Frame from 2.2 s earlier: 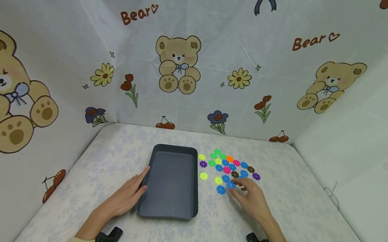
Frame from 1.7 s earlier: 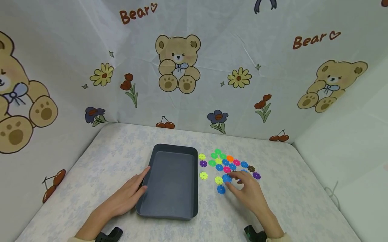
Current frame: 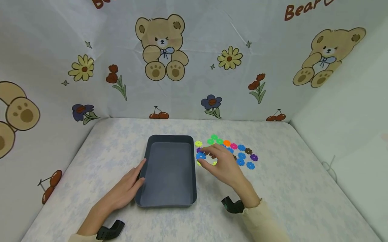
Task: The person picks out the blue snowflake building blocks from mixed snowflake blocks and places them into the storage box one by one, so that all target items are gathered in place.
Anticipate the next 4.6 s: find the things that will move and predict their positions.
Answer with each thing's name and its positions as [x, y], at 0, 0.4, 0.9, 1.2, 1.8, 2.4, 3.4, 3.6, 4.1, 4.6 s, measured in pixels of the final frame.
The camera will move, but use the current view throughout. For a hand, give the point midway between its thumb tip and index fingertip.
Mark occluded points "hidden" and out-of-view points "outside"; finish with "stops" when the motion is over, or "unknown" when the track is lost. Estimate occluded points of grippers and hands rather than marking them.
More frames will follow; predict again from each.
blue snowflake block: [201, 156] [191, 156] [179, 157] [173, 160] [163, 169] [155, 180] [147, 192] [146, 194] [147, 197] [147, 197]
right hand: [201, 159] [191, 159] [179, 159] [173, 163] [163, 170] [154, 181] [146, 194] stops

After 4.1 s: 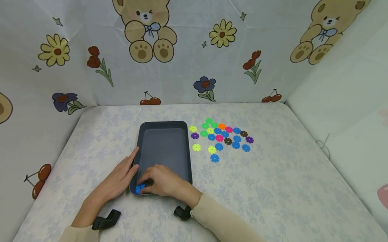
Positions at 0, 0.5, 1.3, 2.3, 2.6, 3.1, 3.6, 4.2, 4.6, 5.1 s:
right hand: [140, 191] [140, 188] [140, 188] [157, 170] [168, 159] [184, 144] [198, 134] [212, 129] [214, 137] [216, 150]

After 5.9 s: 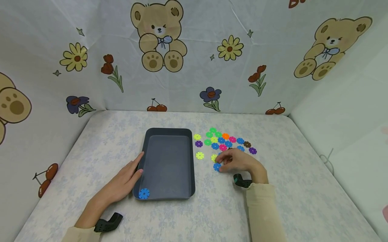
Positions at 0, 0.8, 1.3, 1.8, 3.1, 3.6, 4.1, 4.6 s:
blue snowflake block: [218, 167] [219, 167] [218, 165] [217, 165] [215, 164] [213, 157] [207, 154] [199, 153]
right hand: [221, 167] [222, 169] [220, 168] [218, 166] [215, 167] [213, 160] [208, 156] [201, 156]

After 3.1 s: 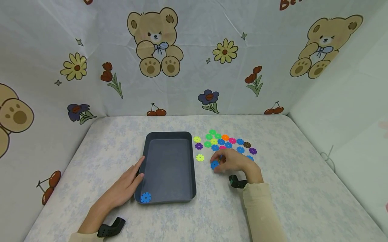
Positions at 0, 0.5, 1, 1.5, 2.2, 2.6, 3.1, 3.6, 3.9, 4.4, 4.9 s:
blue snowflake block: [215, 165] [212, 158] [206, 155] [198, 155] [189, 159] [185, 160] [180, 163] [173, 164] [171, 166] [166, 166] [160, 167]
right hand: [215, 168] [213, 161] [207, 157] [200, 158] [191, 161] [187, 163] [182, 166] [175, 167] [173, 168] [168, 168] [161, 169]

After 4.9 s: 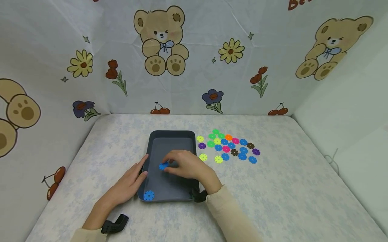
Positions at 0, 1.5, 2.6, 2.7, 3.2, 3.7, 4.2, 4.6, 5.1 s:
blue snowflake block: [164, 166] [151, 184] stops
right hand: [165, 168] [153, 187] [153, 184] [154, 183] [157, 179] [162, 172] [170, 166] [177, 160] [185, 155]

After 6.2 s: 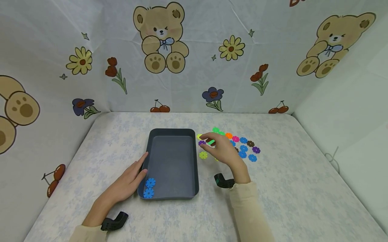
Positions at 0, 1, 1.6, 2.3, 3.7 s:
right hand: [203, 143] [214, 142] [218, 143] [220, 145] [219, 146]

